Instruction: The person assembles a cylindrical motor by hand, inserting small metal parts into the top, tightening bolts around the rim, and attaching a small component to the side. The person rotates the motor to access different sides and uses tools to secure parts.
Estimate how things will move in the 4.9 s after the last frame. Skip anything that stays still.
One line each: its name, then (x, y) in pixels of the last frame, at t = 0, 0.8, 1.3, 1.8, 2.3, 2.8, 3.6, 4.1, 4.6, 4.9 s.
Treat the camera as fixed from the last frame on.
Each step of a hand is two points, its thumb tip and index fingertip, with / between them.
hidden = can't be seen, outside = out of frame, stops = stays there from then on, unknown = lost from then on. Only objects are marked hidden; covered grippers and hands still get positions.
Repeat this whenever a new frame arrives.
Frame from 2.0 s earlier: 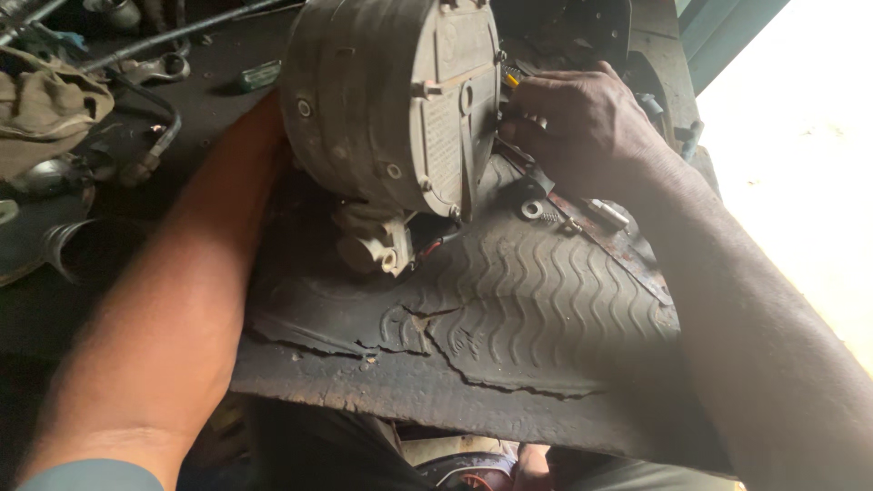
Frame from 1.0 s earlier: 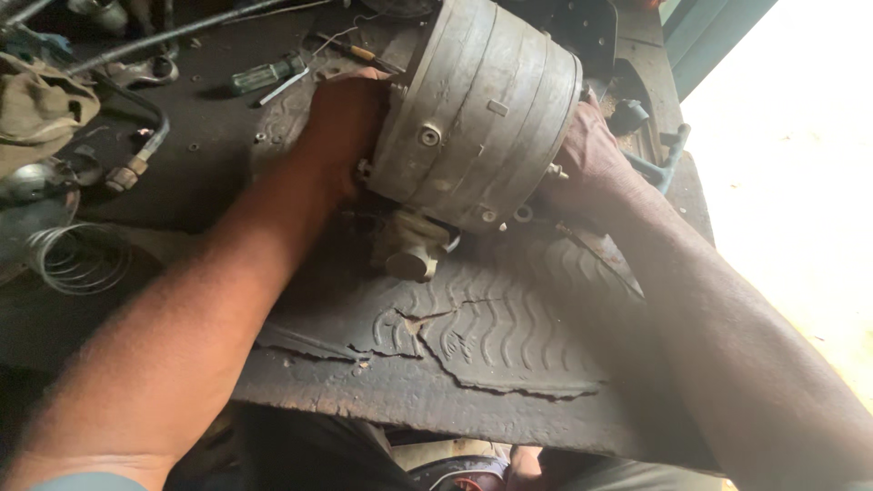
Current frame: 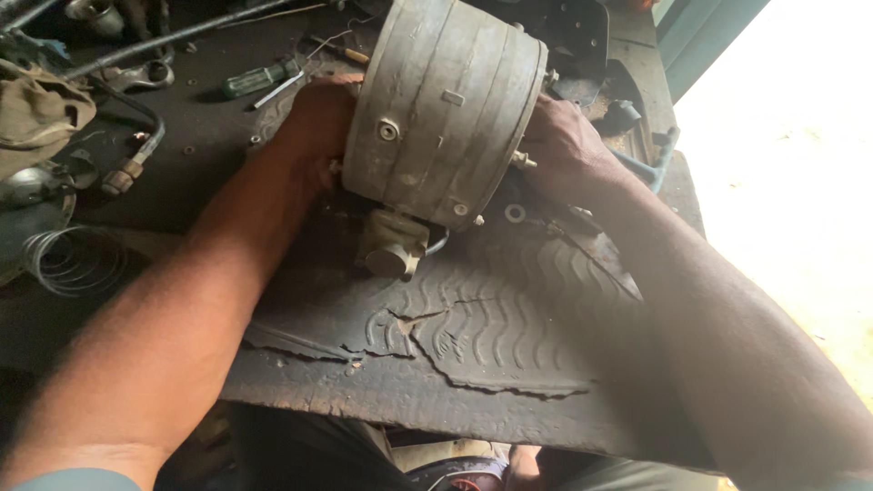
cylindrical grey metal motor housing: (443, 115) (428, 112) (419, 108) (423, 105) (415, 112) (413, 112) (292, 106) (288, 109) stops
left hand: (375, 93)/(393, 101) (376, 87)/(395, 101) (379, 82)/(398, 100) (379, 78)/(397, 99) (383, 73)/(401, 99) (352, 53)/(393, 80) outside/(327, 25) (214, 6)/(318, 34) (221, 4)/(314, 30) (223, 4)/(312, 30)
right hand: (514, 150)/(494, 111) (493, 150)/(480, 125) (485, 152)/(474, 123) (495, 148)/(486, 120) (498, 147)/(490, 123) (490, 172)/(481, 107) (426, 196)/(391, 105) (399, 206)/(373, 113) (399, 211)/(378, 114) (395, 192)/(392, 103)

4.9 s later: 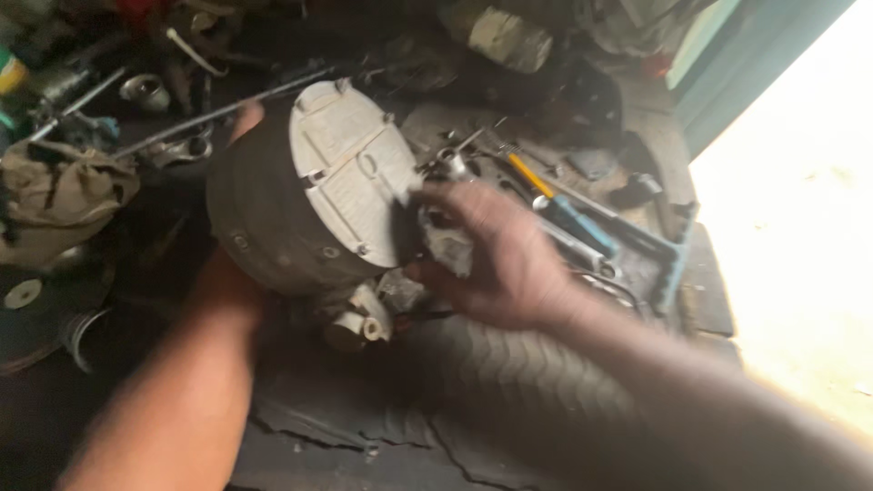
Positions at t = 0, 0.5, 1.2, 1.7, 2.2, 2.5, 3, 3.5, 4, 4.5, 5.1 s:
cylindrical grey metal motor housing: (314, 190) (335, 211) (351, 209) (460, 200) (474, 213) (469, 214) (552, 244) (546, 244) (546, 244) (546, 244) (552, 235)
small metal U-bracket with holes: hidden hidden hidden hidden hidden (624, 324) (660, 308) (632, 347) (604, 386) (582, 414) (675, 319)
round metal washer: (535, 292) (535, 292) (535, 292) (560, 330) hidden hidden hidden hidden (638, 413) (672, 374) hidden
left hand: (251, 97)/(333, 113) (277, 101)/(343, 114) (347, 141)/(352, 139) (377, 135)/(384, 121) (400, 133)/(425, 121) (380, 125)/(386, 138) (507, 284)/(498, 204) outside/(650, 420) (601, 432)/(608, 369) (556, 399)/(591, 388) (660, 277)/(686, 264)
right hand: (413, 269)/(410, 184) (390, 43)/(394, 45) (599, 194)/(589, 191) (545, 321)/(553, 299) (631, 290)/(629, 276) (676, 299)/(642, 286) (709, 294)/(663, 271) (688, 336)/(584, 348) (658, 384)/(598, 323) (667, 373)/(659, 344) (626, 320)/(634, 292)

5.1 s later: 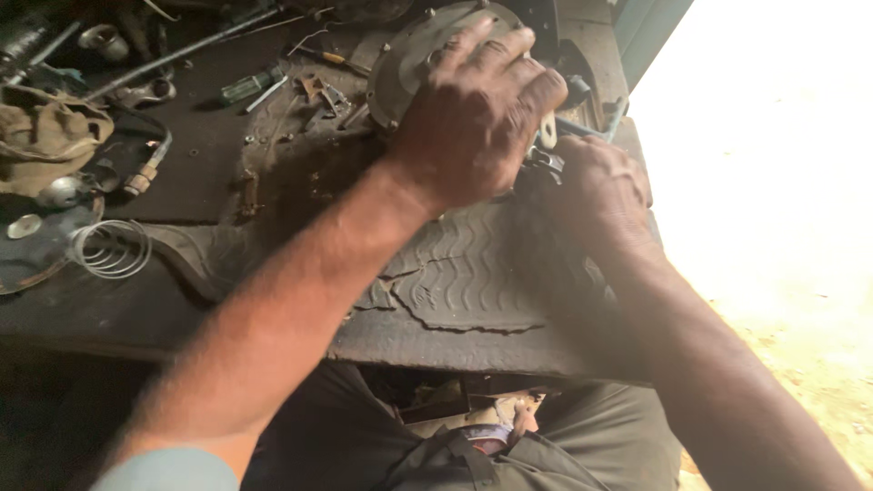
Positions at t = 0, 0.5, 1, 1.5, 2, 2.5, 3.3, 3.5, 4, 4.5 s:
cylindrical grey metal motor housing: (457, 82) (434, 78) (444, 89) (455, 101) stops
black solenoid coil with wire and connector: hidden hidden (445, 244) (448, 237) (451, 199) (478, 229) (463, 223) (461, 220) (467, 199) (477, 203)
small metal U-bracket with holes: (547, 131) (430, 26) (407, 145) (388, 245) (451, 224) (443, 236) (431, 233) (426, 227) (429, 214) (408, 231)
round metal washer: hidden hidden hidden hidden hidden hidden (472, 210) (473, 208) (476, 191) (484, 191)
left hand: (533, 97)/(549, 81) (421, 30)/(428, 10) unknown
right hand: (538, 176)/(545, 155) (559, 145)/(574, 163) (493, 318)/(514, 302) (486, 308)/(482, 283) (524, 248)/(519, 207) (530, 206)/(545, 173) (484, 231)/(481, 223) (488, 229)/(486, 209) (469, 224)/(472, 183) (489, 217)/(489, 185)

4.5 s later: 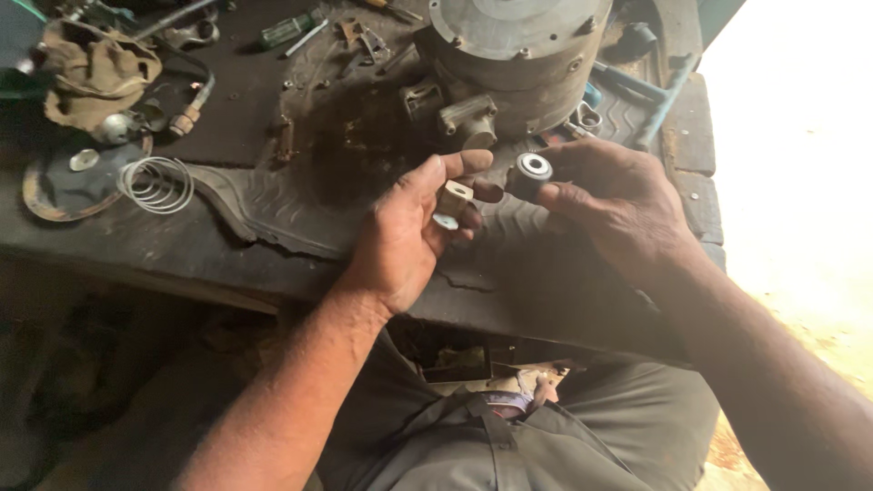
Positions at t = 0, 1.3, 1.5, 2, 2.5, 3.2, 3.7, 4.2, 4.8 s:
black solenoid coil with wire and connector: (529, 176) (532, 184) (534, 187) (531, 188) (528, 190) (535, 186) (531, 192) (531, 193) (525, 196)
small metal U-bracket with holes: (456, 199) (496, 185) (507, 172) (491, 195) (473, 202) (497, 190) (505, 187) (508, 186) (531, 187)
round metal washer: (535, 165) (534, 177) (537, 180) (534, 183) (530, 184) (539, 175) (533, 185) (535, 185) hidden
left hand: (430, 162)/(486, 163) (473, 176)/(488, 156) (478, 161)/(488, 155) (477, 191)/(475, 174) (484, 207)/(480, 175) (500, 211)/(500, 164) (505, 210)/(504, 159) (508, 212)/(509, 162) (520, 189)/(523, 161)
right hand: (544, 190)/(545, 156) (545, 204)/(543, 171) (545, 204)/(544, 168) (547, 208)/(543, 174) (547, 209)/(542, 177) (553, 202)/(545, 177) (549, 208)/(541, 178) stops

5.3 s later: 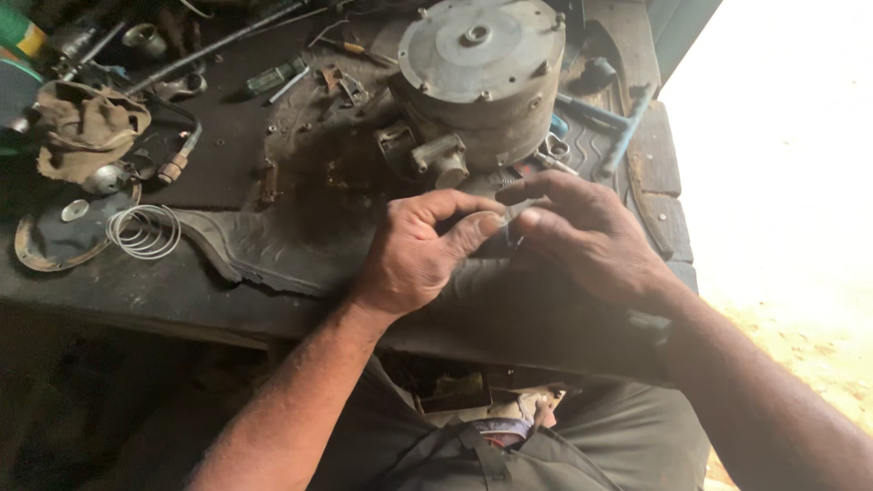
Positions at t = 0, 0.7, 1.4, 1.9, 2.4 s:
cylindrical grey metal motor housing: (480, 79) (480, 79) (480, 79) (492, 90) (356, 58)
black solenoid coil with wire and connector: (502, 232) (494, 244) (634, 141) (649, 138) (632, 149)
small metal U-bracket with holes: (507, 214) (481, 240) (624, 132) (644, 127) (621, 138)
left hand: (491, 223)/(494, 214) (484, 217)/(475, 217) (551, 153)/outside (577, 99)/(557, 14) outside
right hand: (524, 219)/(509, 197) (503, 281)/(497, 220) (642, 146)/(627, 142) (664, 140)/(650, 129) (636, 157)/(628, 142)

